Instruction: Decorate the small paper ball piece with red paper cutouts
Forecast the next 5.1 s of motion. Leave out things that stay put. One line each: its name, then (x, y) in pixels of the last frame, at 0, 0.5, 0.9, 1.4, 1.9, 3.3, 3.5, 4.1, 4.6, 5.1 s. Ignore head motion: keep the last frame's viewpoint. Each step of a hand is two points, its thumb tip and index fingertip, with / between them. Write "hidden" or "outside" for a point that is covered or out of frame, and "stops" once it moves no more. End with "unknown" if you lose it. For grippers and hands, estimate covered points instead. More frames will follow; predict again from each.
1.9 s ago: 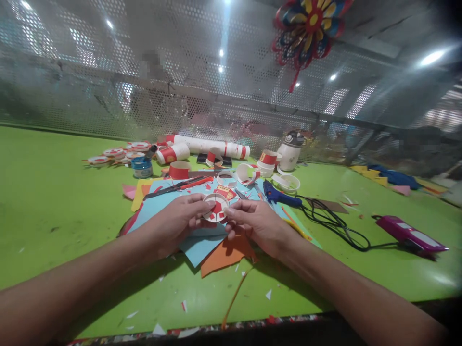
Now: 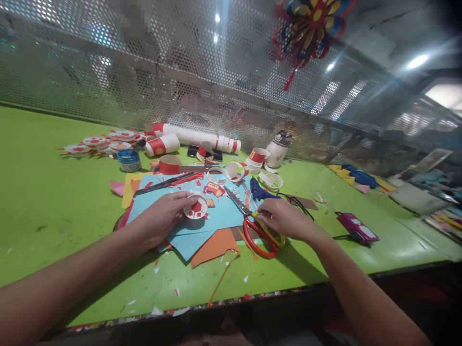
blue hot glue gun: (260, 192) (260, 192) (260, 192) (260, 192) (258, 192) (238, 203) (237, 203) (238, 205) stops
left hand: (203, 200)/(201, 203) (200, 196)/(196, 200) (198, 198)/(199, 199) (201, 201)/(201, 195) (199, 200)/(202, 196) (202, 206)/(205, 196) (204, 205)/(205, 194) (203, 206)/(206, 197) stops
right hand: (257, 215)/(260, 221) (237, 208)/(234, 212) (241, 197)/(243, 203) (279, 187)/(277, 187) (264, 199)/(261, 193) (243, 213)/(244, 226) (243, 213)/(243, 227) (243, 214)/(243, 227) (242, 217)/(250, 227) (243, 217)/(249, 230)

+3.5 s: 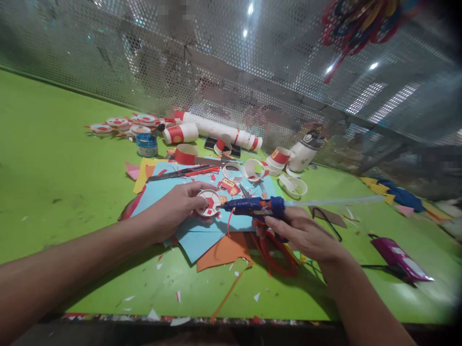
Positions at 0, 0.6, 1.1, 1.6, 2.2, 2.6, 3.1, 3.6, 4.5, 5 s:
white paper disc with red decorations: (208, 203) (208, 204) (209, 205) (209, 205) (209, 205) (209, 206) (209, 206) (209, 206) (207, 205) (202, 195)
blue hot glue gun: (257, 207) (254, 209) (254, 211) (254, 213) (256, 214) (255, 216) (255, 216) (254, 219) (251, 222) (292, 185)
left hand: (219, 203)/(221, 190) (217, 204)/(221, 193) (217, 204)/(221, 194) (218, 204)/(221, 194) (218, 204)/(220, 195) (219, 204)/(220, 195) (220, 205)/(221, 195) (219, 205)/(220, 196) (217, 202)/(220, 195) (214, 194)/(210, 183)
right hand: (264, 219)/(260, 235) (264, 221)/(260, 234) (262, 225)/(268, 237) (263, 225)/(267, 241) (266, 231)/(269, 240) (265, 231)/(263, 235) (265, 231)/(258, 230) (262, 231)/(263, 238) (266, 237)/(252, 222) (293, 194)/(289, 182)

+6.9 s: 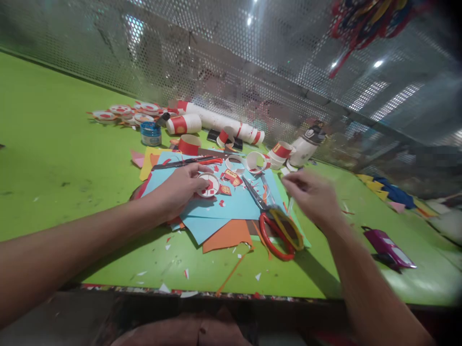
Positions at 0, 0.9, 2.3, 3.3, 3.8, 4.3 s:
white paper disc with red decorations: (208, 185) (208, 187) (212, 205) stops
small red paper cutout: (222, 203) hidden hidden (226, 192) (228, 187) (228, 193)
left hand: (215, 186)/(214, 173) (213, 187)/(215, 175) (228, 194)/(227, 197) (230, 195)/(225, 196) (232, 192)/(224, 195) (238, 199)/(228, 201)
right hand: (284, 183)/(282, 183) (225, 201)/(225, 206) (232, 196)/(220, 195) (232, 195)/(223, 193) (232, 191)/(227, 192) (226, 195)/(229, 200)

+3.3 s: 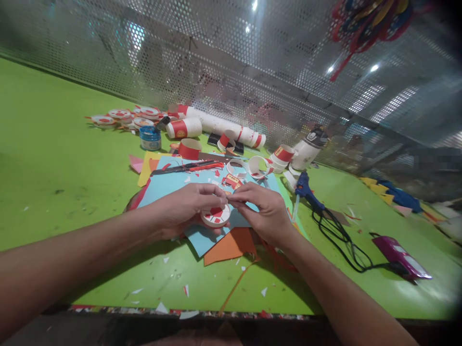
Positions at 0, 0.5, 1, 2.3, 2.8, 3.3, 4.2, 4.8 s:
small red paper cutout: (229, 199) (231, 194) (230, 200) (227, 210) (226, 215) stops
left hand: (232, 202)/(228, 203) (235, 199)/(227, 202) (241, 207)/(231, 209) (228, 208)/(229, 193) (228, 210)/(225, 198) stops
right hand: (234, 202)/(226, 201) (235, 198)/(230, 199) (228, 202)/(232, 207) (230, 210)/(232, 217) (229, 215)/(232, 221) stops

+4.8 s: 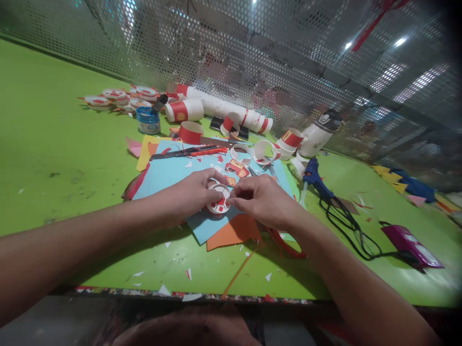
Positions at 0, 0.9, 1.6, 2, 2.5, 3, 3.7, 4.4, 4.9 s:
right hand: (232, 202)/(233, 208) (232, 202)/(230, 207) (240, 191)/(239, 199) (244, 210)/(229, 208) (243, 210)/(228, 205) (245, 210)/(231, 205) (243, 212)/(229, 208) (243, 212)/(229, 209) (243, 213)/(230, 204)

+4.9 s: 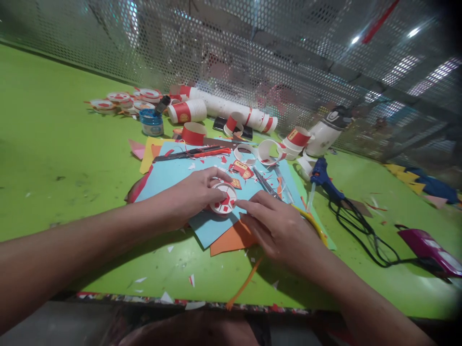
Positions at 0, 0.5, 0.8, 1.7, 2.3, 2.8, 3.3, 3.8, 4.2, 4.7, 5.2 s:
small red paper cutout: (232, 203) (233, 201) (233, 199) hidden hidden hidden hidden hidden hidden (239, 195) (239, 189)
left hand: (234, 198)/(235, 182) (234, 199)/(235, 182) (235, 197)/(235, 182) (242, 199)/(242, 185) (238, 206)/(244, 190) (239, 206)/(244, 189) (240, 208)/(245, 193) (239, 207)/(244, 191) (241, 207)/(244, 193) (238, 198)/(239, 183) (236, 196)/(236, 177)
right hand: (247, 217)/(234, 207) (248, 218)/(234, 211) (252, 204)/(244, 202) (245, 203)/(244, 207) (243, 205)/(245, 211) (243, 206)/(242, 217) (243, 207)/(241, 218) (239, 208)/(242, 220) (239, 208)/(243, 221) (255, 193)/(258, 210) (246, 194)/(244, 206)

